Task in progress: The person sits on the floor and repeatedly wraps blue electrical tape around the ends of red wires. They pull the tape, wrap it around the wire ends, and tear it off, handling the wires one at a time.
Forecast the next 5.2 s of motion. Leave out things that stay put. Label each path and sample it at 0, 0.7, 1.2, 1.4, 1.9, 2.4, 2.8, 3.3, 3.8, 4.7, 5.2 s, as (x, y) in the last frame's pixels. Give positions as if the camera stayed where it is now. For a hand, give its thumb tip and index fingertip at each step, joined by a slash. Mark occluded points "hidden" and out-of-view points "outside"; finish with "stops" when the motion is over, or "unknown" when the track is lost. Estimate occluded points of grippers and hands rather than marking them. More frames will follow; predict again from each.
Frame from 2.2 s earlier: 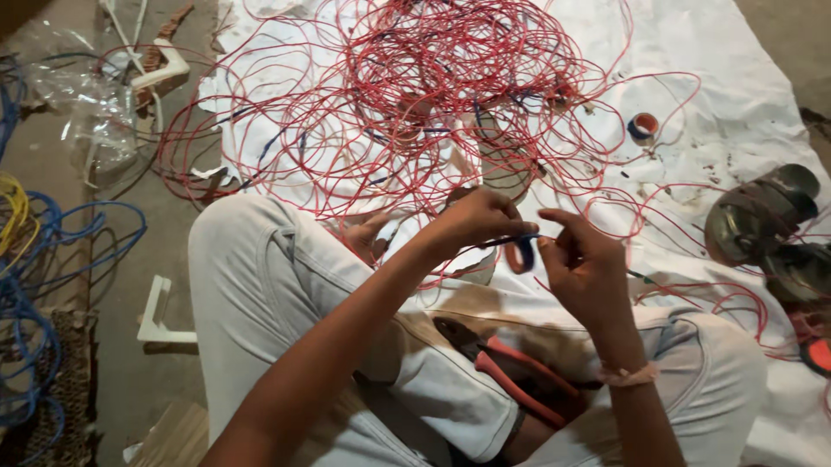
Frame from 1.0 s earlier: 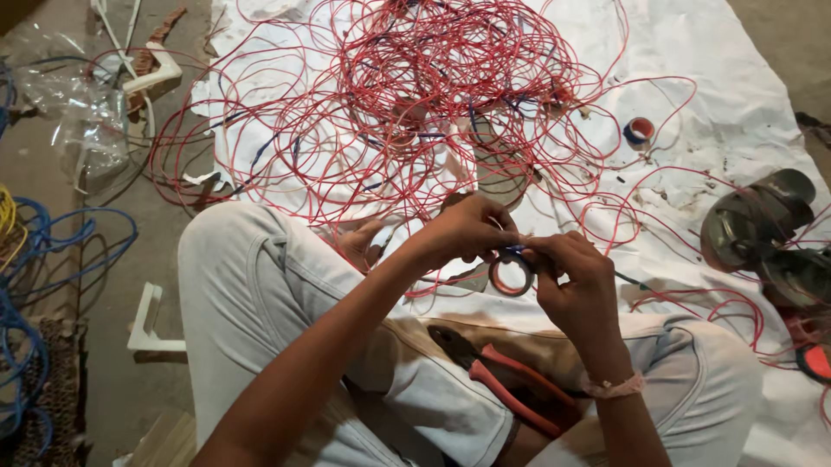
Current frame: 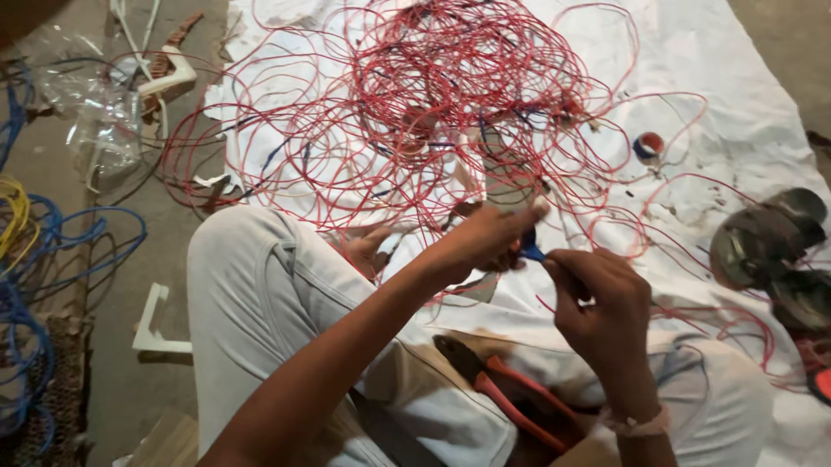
blue electrical tape roll: (527, 239) (546, 223) (537, 232) (536, 254) (548, 238) (543, 237) (517, 246) (558, 249) (541, 223) (569, 222) (536, 249)
long red wire: (540, 258) (550, 255) (546, 258) (552, 255) (561, 250) (549, 261) (527, 262) (541, 251) (558, 250) (577, 253) (557, 255)
left hand: (545, 205)/(529, 236) (558, 237)/(536, 259) (555, 236)/(537, 243) (542, 238)/(540, 250) (561, 224)/(551, 241) (565, 248)/(539, 267) (532, 226)/(525, 241) (549, 222)/(564, 236) (570, 228)/(546, 247) (574, 227)/(559, 248) (551, 227)/(526, 259)
right hand: (554, 261)/(558, 257) (555, 256)/(555, 251) (555, 268)/(554, 263) (563, 264)/(561, 255) (570, 257)/(565, 245) (551, 275)/(541, 262) (553, 276)/(539, 259) (574, 274)/(568, 254) (567, 270)/(554, 249) (590, 269)/(581, 248) (583, 269)/(570, 246)

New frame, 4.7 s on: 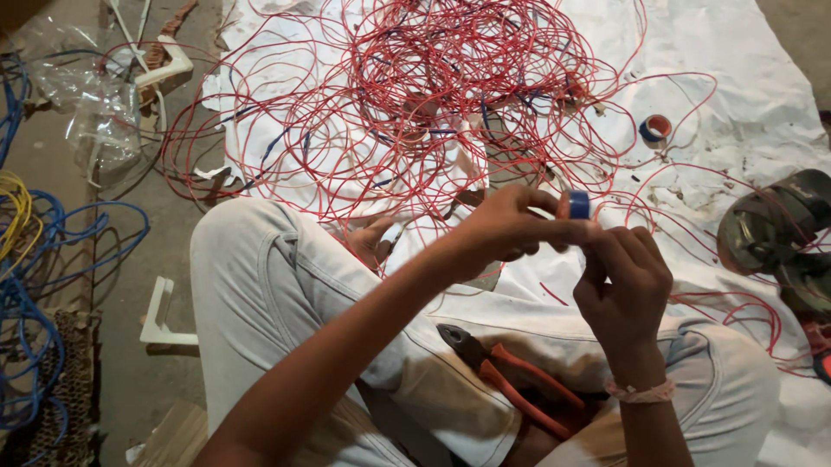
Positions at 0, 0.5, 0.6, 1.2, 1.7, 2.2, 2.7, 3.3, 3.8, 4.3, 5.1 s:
blue electrical tape roll: (574, 208) (540, 236) (533, 259) (562, 204) (537, 231) (565, 231) (567, 199) (555, 254) (537, 244) (520, 286) (565, 268)
long red wire: (582, 239) (561, 241) (559, 238) (574, 235) (559, 240) (551, 231) (589, 232) (575, 231) (561, 222) (558, 246) (492, 218)
left hand: (579, 213)/(564, 234) (555, 214)/(530, 246) (550, 225)/(534, 239) (573, 220)/(555, 232) (553, 217)/(536, 240) (550, 221)/(548, 235) (573, 230)/(560, 205) (566, 231)/(541, 246) (541, 226)/(527, 229) (540, 209)/(510, 228) (483, 180)/(471, 187)
right hand: (595, 255)/(586, 234) (588, 256)/(575, 233) (587, 256)/(573, 235) (591, 249)/(581, 230) (590, 254)/(575, 231) (591, 248)/(583, 230) (605, 245)/(598, 225) (592, 239)/(585, 220) (562, 232)/(555, 237) (511, 274)/(518, 287) (503, 273)/(479, 290)

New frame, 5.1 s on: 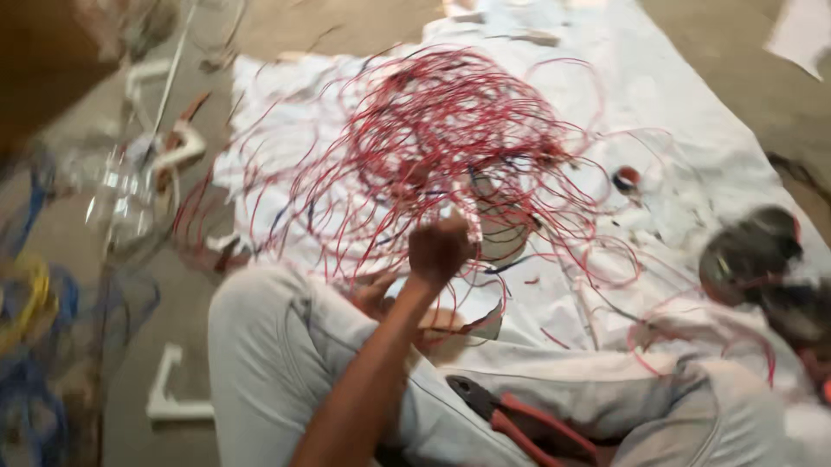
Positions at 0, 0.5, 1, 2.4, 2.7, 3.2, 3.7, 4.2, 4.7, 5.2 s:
blue electrical tape roll: (559, 312) (587, 298) (592, 302) (600, 300) (582, 301) (612, 298) (625, 303) (615, 301) (603, 316) (659, 303)
long red wire: (487, 270) (501, 242) (517, 235) (514, 248) (530, 254) (540, 255) (541, 276) (547, 251) (522, 282) (527, 261)
left hand: (475, 235)/(465, 242) (467, 232)/(431, 232) (465, 208)/(457, 179) (416, 245)/(434, 243) (473, 252)/(481, 235) (454, 251)/(461, 250) (370, 195)/(399, 151) (492, 236)/(495, 239) (433, 270)/(434, 284) (378, 223)/(375, 213)
right hand: (502, 320)/(482, 339) (606, 260)/(573, 245) (612, 264)/(597, 267) (626, 259)/(606, 262) (603, 259)/(583, 264) (631, 260)/(620, 272) (652, 261)/(640, 267) (637, 256)/(634, 271) (607, 277)/(604, 283) (687, 279)/(683, 277)

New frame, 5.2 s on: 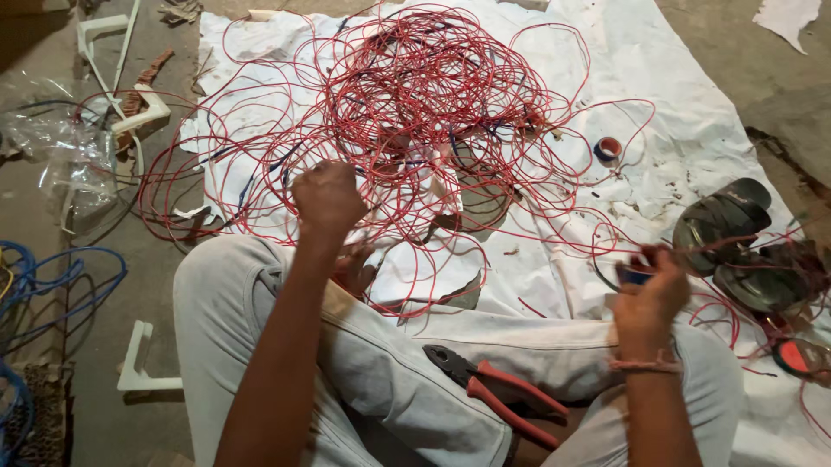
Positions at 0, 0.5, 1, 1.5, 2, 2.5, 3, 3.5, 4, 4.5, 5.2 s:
blue electrical tape roll: (634, 274) (538, 274) (531, 276) (518, 292) (600, 267) (589, 272) (695, 247) (587, 251) (668, 250) (700, 256) (602, 258)
long red wire: (506, 232) (509, 240) (465, 223) (503, 234) (553, 231) (544, 226) (572, 224) (523, 199) (538, 191) (540, 196) (519, 211)
left hand: (355, 192)/(353, 182) (480, 254)/(489, 244) (389, 187)/(396, 184) (488, 227)/(497, 227) (475, 237)/(506, 234) (479, 232)/(510, 233) (454, 218)/(458, 221) (435, 198)/(465, 190) (409, 162)/(420, 161) (471, 193)/(485, 193) (452, 195)/(469, 190)
right hand: (662, 250)/(658, 247) (546, 241)/(533, 238) (544, 246)/(526, 248) (508, 287)/(489, 279) (626, 222)/(603, 229) (571, 265)/(575, 222) (740, 203)/(732, 202) (556, 231)/(585, 217) (664, 237)/(664, 241) (670, 233)/(708, 217) (568, 241)/(569, 242)

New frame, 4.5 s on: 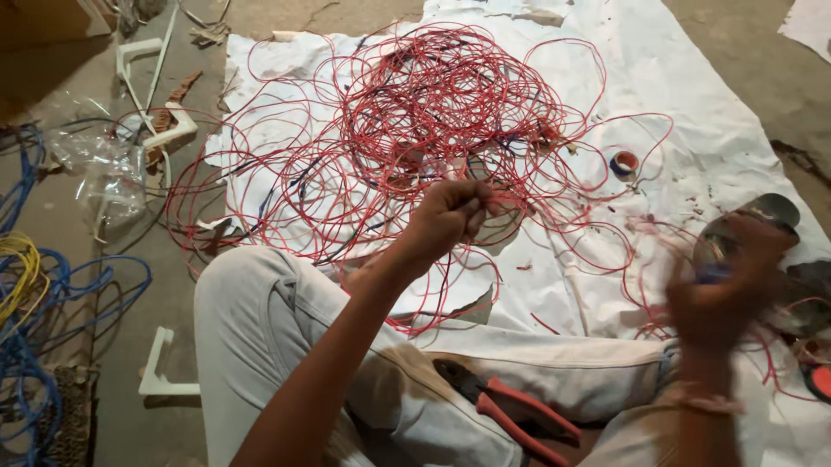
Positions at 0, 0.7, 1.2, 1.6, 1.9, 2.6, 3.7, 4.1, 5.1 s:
blue electrical tape roll: (710, 274) (608, 275) (608, 271) (600, 281) (581, 281) hidden hidden (582, 282) (516, 255)
long red wire: (545, 211) (525, 226) (562, 242) (559, 231) (552, 239) (539, 251) (553, 253) (512, 221) (510, 222)
left hand: (477, 209)/(490, 208) (458, 210)/(475, 205) (527, 245)/(556, 226) (531, 236)/(530, 231) (538, 242)/(541, 236) (508, 250)/(530, 246) (541, 257)/(542, 253) (504, 215)/(490, 221) (508, 230)/(506, 222)
right hand: (679, 250)/(718, 234) (574, 257)/(575, 258) (576, 253)/(572, 258) (556, 252)/(590, 236) (545, 247)/(562, 237) (549, 255)/(548, 248) (567, 255)/(564, 260) (567, 272)/(581, 233) (515, 280)/(521, 262)

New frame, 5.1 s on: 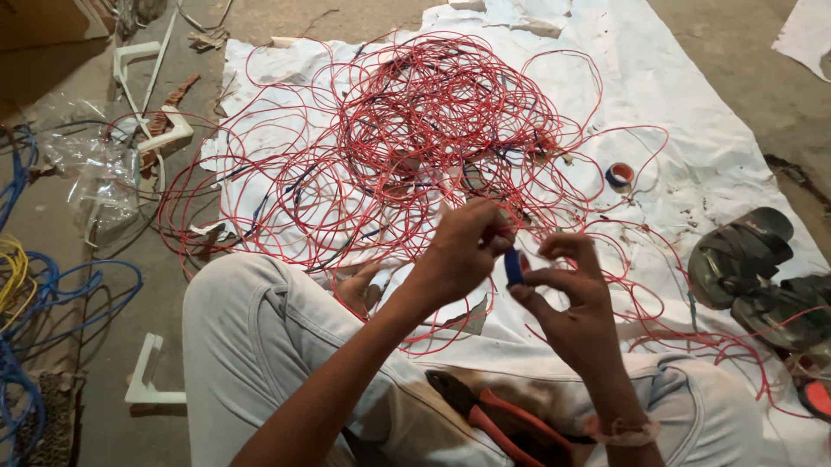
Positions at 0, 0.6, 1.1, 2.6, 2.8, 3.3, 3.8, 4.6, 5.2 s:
blue electrical tape roll: (514, 267) (522, 254) (537, 261) (518, 267) (528, 269) (547, 237) (554, 241) (527, 273) (539, 272)
long red wire: (509, 233) (524, 231) (526, 234) (523, 243) (522, 244) (523, 241) (533, 241) (500, 247) (530, 251)
left hand: (507, 242)/(505, 234) (509, 238)/(512, 234) (524, 241)/(516, 239) (514, 246)/(511, 244) (506, 244)/(502, 238) (501, 252)/(516, 246) (527, 242)/(525, 227) (485, 237)/(481, 240) (526, 248)/(522, 241)
right hand: (513, 293)/(519, 275) (519, 274)/(514, 267) (550, 271)/(540, 266) (500, 281)/(521, 261) (542, 268)/(570, 261) (519, 291)/(542, 248) (545, 264)/(583, 257) (539, 293)/(533, 281) (549, 269)/(577, 270)

